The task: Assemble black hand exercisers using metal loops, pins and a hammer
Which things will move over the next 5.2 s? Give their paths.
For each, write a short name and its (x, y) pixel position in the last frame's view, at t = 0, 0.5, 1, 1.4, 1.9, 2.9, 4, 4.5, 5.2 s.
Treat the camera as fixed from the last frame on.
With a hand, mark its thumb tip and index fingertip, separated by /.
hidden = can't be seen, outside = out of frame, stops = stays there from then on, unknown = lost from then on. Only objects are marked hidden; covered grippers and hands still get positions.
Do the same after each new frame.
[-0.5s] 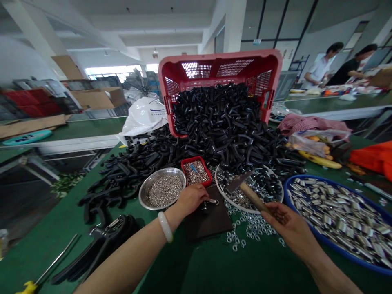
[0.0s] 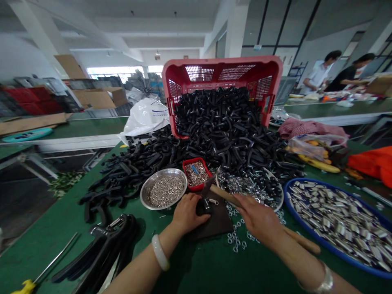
wooden-handled hammer: (240, 203) (236, 206) (234, 205) (264, 191) (282, 210) stops
black exerciser handle with metal spring: (203, 206) (202, 208) (202, 205) (200, 203) (207, 208) (205, 208) (212, 198) (213, 201) (213, 202)
plain black exerciser handle: hidden hidden hidden hidden hidden (172, 188) (198, 185) (203, 189) (206, 191)
left hand: (208, 216)/(202, 198) (208, 216)/(200, 199) (209, 215)/(200, 198) (209, 212)/(197, 195) (162, 182)/(158, 181) (170, 175)/(176, 179) (204, 177)/(205, 175) (205, 177)/(212, 179) (218, 196)/(208, 182)
right hand: (241, 209)/(232, 196) (241, 209)/(230, 196) (238, 207)/(229, 194) (267, 194)/(267, 187) (207, 190)/(209, 191) (208, 188)/(208, 190) (212, 183)/(215, 185) (209, 184)/(211, 187) (208, 184)/(208, 190)

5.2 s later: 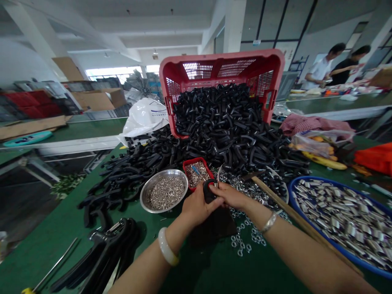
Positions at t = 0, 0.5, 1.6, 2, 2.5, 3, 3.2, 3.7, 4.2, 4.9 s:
black exerciser handle with metal spring: (215, 204) (214, 210) (207, 211) (207, 211) (207, 211) (209, 213) (210, 213) (210, 212) (211, 210) (212, 208)
plain black exerciser handle: (208, 193) hidden (199, 199) (199, 199) (207, 199) (212, 195) stops
left hand: (220, 198)/(210, 183) (223, 224)/(210, 188) (204, 177)/(203, 177) (198, 194)/(196, 195) (207, 194)/(208, 196) (210, 197)/(207, 198) (210, 198)/(207, 198) (218, 217)/(211, 199) (218, 225)/(208, 191) (219, 223)/(207, 190)
right hand: (209, 185)/(209, 191) (212, 174)/(213, 179) (203, 174)/(206, 179) (223, 200)/(221, 201) (233, 211)/(225, 211) (234, 192)/(231, 190) (223, 193)/(222, 193) (220, 193)/(222, 195) (222, 201)/(218, 193) (275, 203)/(276, 200)

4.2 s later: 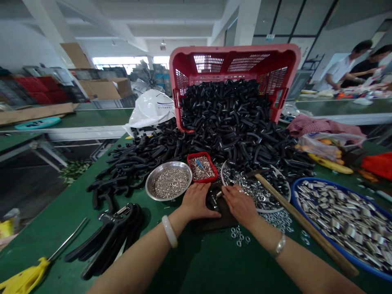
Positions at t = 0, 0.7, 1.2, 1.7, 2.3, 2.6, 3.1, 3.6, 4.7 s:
wooden-handled hammer: (293, 212) (294, 211) (255, 212) (259, 210) (272, 212) (269, 212) (269, 212) (267, 212) (243, 208)
plain black exerciser handle: (214, 189) (214, 190) (212, 191) (211, 190) (209, 193) stops
left hand: (220, 216)/(210, 185) (220, 215)/(209, 184) (220, 216)/(210, 185) (220, 216)/(210, 185) (195, 195)/(196, 194) (193, 196)/(193, 199) (206, 191)/(208, 190) (211, 190)/(211, 190) (218, 217)/(207, 187)
right hand: (224, 195)/(220, 188) (276, 199)/(277, 198) (262, 221)/(248, 201) (265, 220)/(256, 199) (266, 215)/(267, 201) (263, 214)/(263, 201) (263, 215)/(262, 202) (263, 216)/(262, 202) (254, 219)/(239, 201)

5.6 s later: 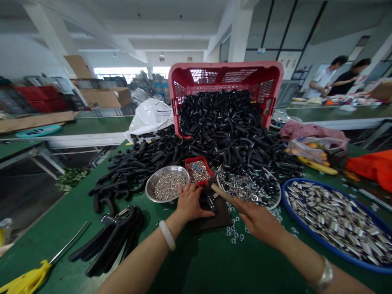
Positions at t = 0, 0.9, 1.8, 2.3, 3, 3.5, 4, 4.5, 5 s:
wooden-handled hammer: (239, 207) (287, 202) stops
black exerciser handle with metal spring: (208, 203) (204, 207) (208, 209) (206, 207) (205, 209) stops
plain black exerciser handle: (204, 194) hidden (196, 190) (193, 191) (191, 192) stops
small blue-handled tool: (197, 168) (197, 168) (195, 163) (218, 179) (219, 178) (220, 180) (222, 186) (221, 184) (218, 178)
right hand: (244, 214)/(231, 196) (214, 190)/(209, 186) (198, 167)/(197, 165) (212, 184)/(213, 184) (211, 182)/(214, 182) (212, 185)/(216, 184) (213, 187)/(217, 186) (211, 186)/(214, 186) (210, 181)/(214, 182)

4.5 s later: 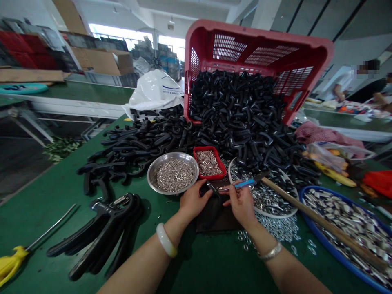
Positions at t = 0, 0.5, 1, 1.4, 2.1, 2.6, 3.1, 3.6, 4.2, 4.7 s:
plain black exerciser handle: (204, 190) (204, 189) (204, 189) (204, 189) (209, 189) (209, 190) (215, 188) (216, 188) (208, 191) (203, 191)
small blue-handled tool: (241, 185) (236, 175) (241, 179) (239, 178) (247, 178) (248, 180) (248, 180) (245, 180) (243, 182) (228, 188)
left hand: (211, 190)/(205, 179) (210, 190)/(205, 179) (211, 190)/(206, 179) (211, 190)/(206, 179) (212, 194)/(210, 182) (218, 192)/(218, 190) (219, 191)/(219, 190) (220, 194)/(221, 192) (211, 196)/(209, 184) (210, 195)/(206, 181)
right hand: (229, 185)/(232, 184) (227, 178)/(230, 179) (227, 182)/(230, 182) (228, 181)/(231, 181) (236, 182)/(237, 182) (237, 184)/(238, 183) (236, 184)/(237, 185) (235, 185)/(236, 184) (233, 185)/(233, 183) (224, 191)/(220, 189)

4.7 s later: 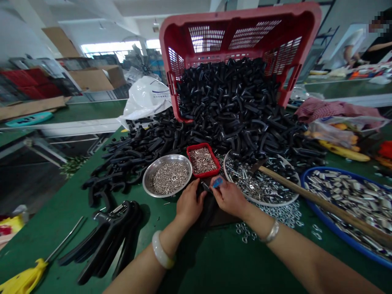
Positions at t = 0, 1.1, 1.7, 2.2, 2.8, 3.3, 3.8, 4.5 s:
plain black exerciser handle: (200, 189) (200, 188) (205, 187) (202, 186) (205, 187) (198, 197) stops
small blue-handled tool: (217, 184) (227, 218) (232, 186) (213, 175) (232, 166) (211, 162) (195, 159) (195, 159)
left hand: (204, 192)/(200, 180) (204, 194)/(207, 185) (205, 198)/(211, 192) (205, 197)/(210, 192) (206, 197)/(210, 192) (174, 183)/(174, 182) (173, 185)/(171, 183) (174, 177)/(171, 178)
right hand: (214, 187)/(211, 186) (221, 209)/(213, 206) (223, 188)/(219, 190) (212, 183)/(210, 181) (220, 171)/(221, 170) (192, 166)/(194, 164) unknown

